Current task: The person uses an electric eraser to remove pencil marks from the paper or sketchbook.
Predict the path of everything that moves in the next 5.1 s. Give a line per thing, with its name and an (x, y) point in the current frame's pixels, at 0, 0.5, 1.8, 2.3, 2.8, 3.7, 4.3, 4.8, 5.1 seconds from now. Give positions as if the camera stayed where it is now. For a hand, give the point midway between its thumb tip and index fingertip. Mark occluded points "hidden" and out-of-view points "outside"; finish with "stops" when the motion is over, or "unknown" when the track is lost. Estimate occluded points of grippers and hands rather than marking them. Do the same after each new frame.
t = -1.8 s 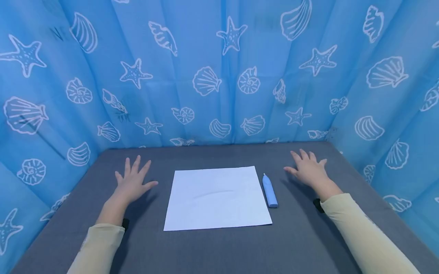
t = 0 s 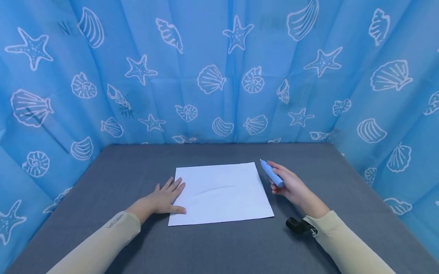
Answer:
blue electric eraser: (272, 174) (267, 169) (256, 169) (255, 174) stops
right hand: (276, 165) (270, 162) (255, 168) (248, 175) (248, 180) stops

